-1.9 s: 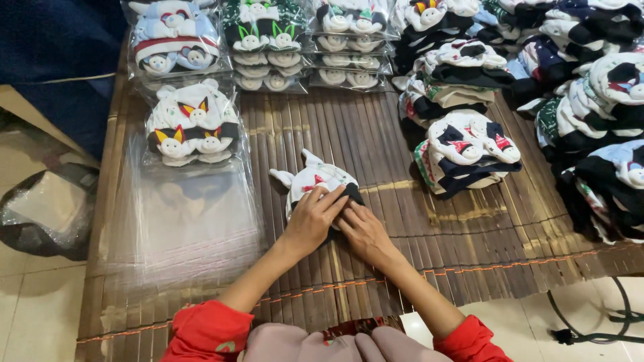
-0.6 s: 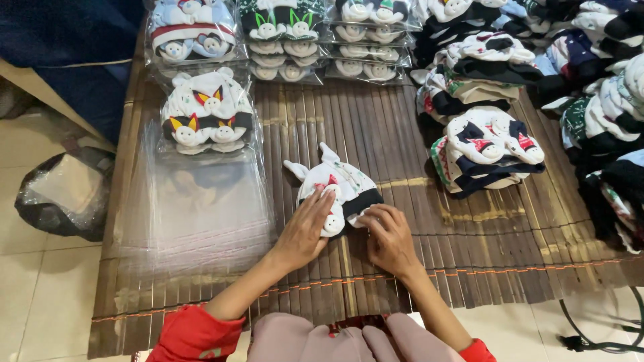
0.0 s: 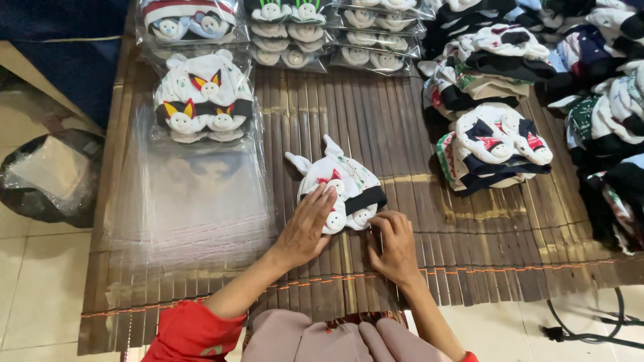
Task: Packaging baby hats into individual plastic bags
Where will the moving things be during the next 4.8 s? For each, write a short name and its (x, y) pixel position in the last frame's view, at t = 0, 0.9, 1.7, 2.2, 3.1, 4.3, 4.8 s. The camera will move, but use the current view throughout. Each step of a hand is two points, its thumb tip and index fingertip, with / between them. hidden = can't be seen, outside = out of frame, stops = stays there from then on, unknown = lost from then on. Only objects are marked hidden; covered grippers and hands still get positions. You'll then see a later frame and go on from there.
white baby bootie with red-eared face: (333, 218) (332, 218) (332, 219) (333, 219) (332, 220) (373, 188) (328, 222)
left hand: (330, 228)/(336, 191) (328, 231)/(338, 194) (330, 230)/(341, 196) (331, 231)/(341, 196) (329, 232)/(340, 197) (329, 222)/(330, 223) (313, 224)/(332, 203)
right hand: (371, 235)/(369, 220) (371, 220)/(359, 213) (382, 202)/(383, 194) (387, 209)/(388, 207) (383, 205)/(382, 194) (382, 199)/(377, 192) (324, 242)/(323, 224)

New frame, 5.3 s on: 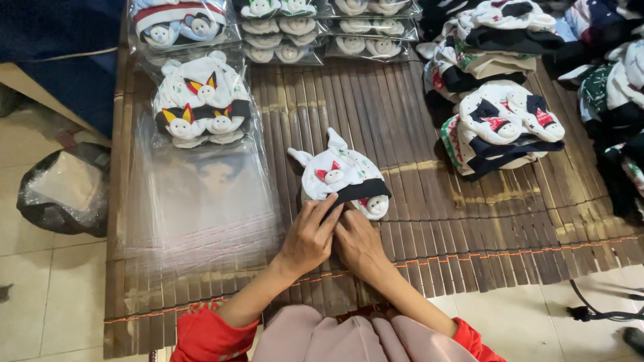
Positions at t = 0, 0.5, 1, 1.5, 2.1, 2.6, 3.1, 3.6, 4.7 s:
left hand: (329, 220)/(345, 202) (326, 227)/(339, 202) (346, 235)/(346, 202) (345, 234)/(341, 216) (346, 230)/(345, 214) (365, 210)/(366, 201) (359, 205)/(357, 202) (363, 213)/(358, 205) (359, 208)/(362, 188)
right hand: (337, 233)/(334, 221) (354, 235)/(352, 220) (367, 222)/(378, 200) (372, 221)/(383, 210) (366, 218)/(382, 208) (365, 218)/(378, 206) (366, 218)/(378, 207) (367, 216)/(377, 205) (373, 206)/(375, 205)

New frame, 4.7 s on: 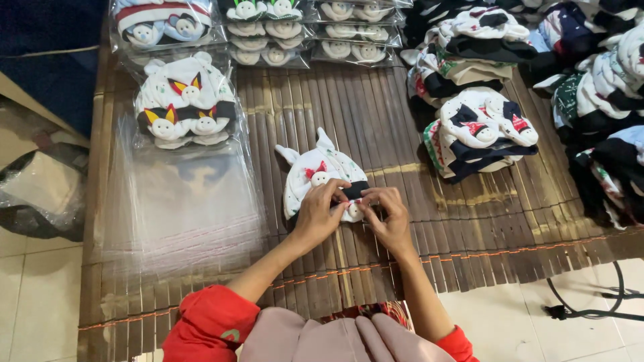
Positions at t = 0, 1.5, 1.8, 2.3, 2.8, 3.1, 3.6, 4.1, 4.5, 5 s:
left hand: (346, 207)/(348, 187) (309, 227)/(316, 206) (306, 225)/(315, 210) (312, 227)/(315, 222) (314, 223)/(311, 218) (315, 221)/(309, 221) (315, 221)/(316, 222) (308, 217)/(308, 195) (306, 212)/(307, 198) (339, 249)/(335, 210)
right hand: (359, 205)/(361, 204) (321, 229)/(320, 223) (328, 227)/(326, 228) (339, 229)/(334, 229) (326, 219)/(333, 214) (324, 218)/(331, 214) (326, 217)/(330, 214) (323, 212)/(322, 203) (335, 208)/(331, 205) (364, 204)/(357, 196)

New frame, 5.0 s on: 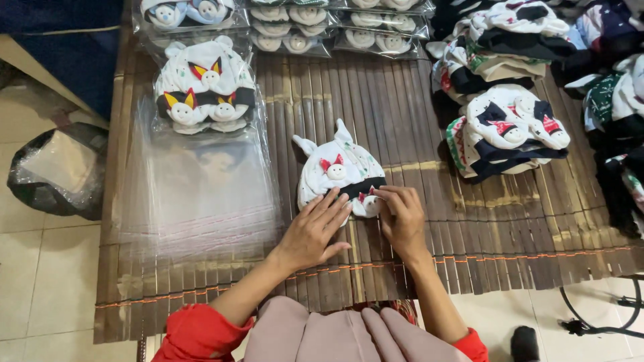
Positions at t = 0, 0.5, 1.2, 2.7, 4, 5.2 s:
white baby hat with knotted ears and black brim: (341, 172) (340, 173) (341, 172) (395, 172) stops
white baby bootie with red-eared face: (367, 205) (366, 206) (368, 205) (415, 208) stops
clear plastic bag: hidden hidden hidden (205, 193) (231, 190) (310, 158)
left hand: (353, 245)/(351, 204) (353, 249)/(353, 204) (352, 244)/(353, 205) (332, 269)/(340, 271) (174, 191)/(210, 153) (324, 229)/(314, 206)
right hand: (381, 200)/(374, 192) (372, 187)/(376, 183) (369, 184)/(370, 182) (250, 218)/(247, 200) (275, 196)/(278, 187) (352, 175)/(362, 147)

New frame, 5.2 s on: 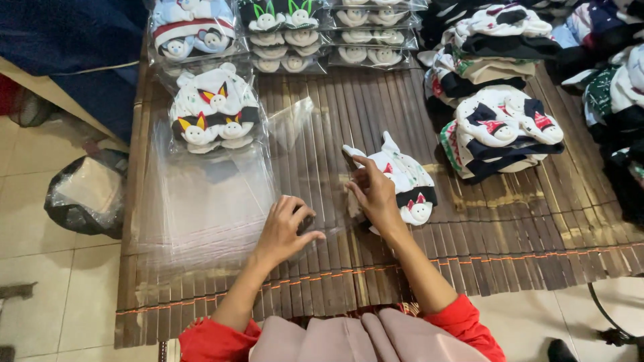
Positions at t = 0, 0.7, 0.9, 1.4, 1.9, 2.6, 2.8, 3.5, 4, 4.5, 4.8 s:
white baby hat with knotted ears and black brim: (399, 181) (386, 186) (390, 186) (379, 185) (381, 184) (378, 202) (368, 247) (375, 244) (374, 243) (363, 216) (372, 222)
white baby bootie with red-eared face: (418, 211) (418, 211) (409, 215) hidden hidden hidden hidden hidden hidden hidden (395, 254)
white baby bootie with red-eared face: (377, 225) (377, 225) (377, 225) (376, 226) hidden hidden hidden hidden hidden (376, 257) (369, 269)
clear plastic bag: (307, 171) (289, 182) (291, 182) (290, 185) (289, 189) (306, 183) (315, 183) (314, 178) (341, 189) (348, 198) (349, 202)
left hand: (325, 239)/(313, 217) (309, 221)/(304, 222) (310, 222)/(306, 222) (312, 222)/(309, 222) (314, 226)/(319, 225) (330, 236)/(338, 215) (319, 237)/(330, 230) (321, 242)/(343, 213) (346, 256)/(375, 231) (356, 262)/(375, 234) (347, 268)/(371, 244)
right hand: (347, 185)/(355, 157) (404, 182)/(423, 168) (395, 189)/(426, 168) (384, 192)/(386, 193) (366, 222)/(375, 207) (395, 248)/(395, 225) (387, 290)/(383, 270) (389, 285)/(388, 265) (389, 282)/(388, 262) (359, 268)/(376, 226) (389, 271)/(395, 246)

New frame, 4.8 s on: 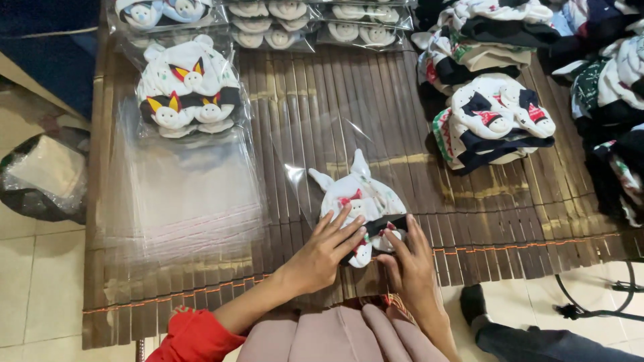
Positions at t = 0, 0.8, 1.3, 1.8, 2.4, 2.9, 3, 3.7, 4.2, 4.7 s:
white baby hat with knotted ears and black brim: (361, 205) (357, 205) (356, 196) (358, 195) (356, 194) (347, 180) (348, 178) (344, 177) (334, 154) (335, 153)
white baby bootie with red-eared face: (385, 239) (389, 231) (385, 230) (381, 229) (380, 218) (379, 209) (379, 208) (374, 207) (364, 182) (360, 189)
white baby bootie with red-eared face: (360, 254) (352, 252) (347, 242) (349, 238) (345, 238) (339, 224) (339, 223) (334, 224) (325, 199) (323, 195)
left hand: (338, 254)/(364, 230) (341, 260)/(353, 227) (320, 247)/(347, 223) (352, 269)/(363, 247) (370, 276)/(356, 247) (364, 273)/(356, 247) (363, 272)/(355, 250) (370, 288)/(361, 264) (372, 288)/(364, 253) (360, 293)/(352, 260)
right hand: (380, 256)/(387, 232) (357, 263)/(352, 242) (355, 241)/(347, 226) (388, 241)/(386, 226) (370, 252)/(357, 227) (359, 234)/(350, 213) (360, 238)/(350, 212) (349, 236)/(334, 204) (335, 208)/(324, 179) (366, 243)/(359, 208)

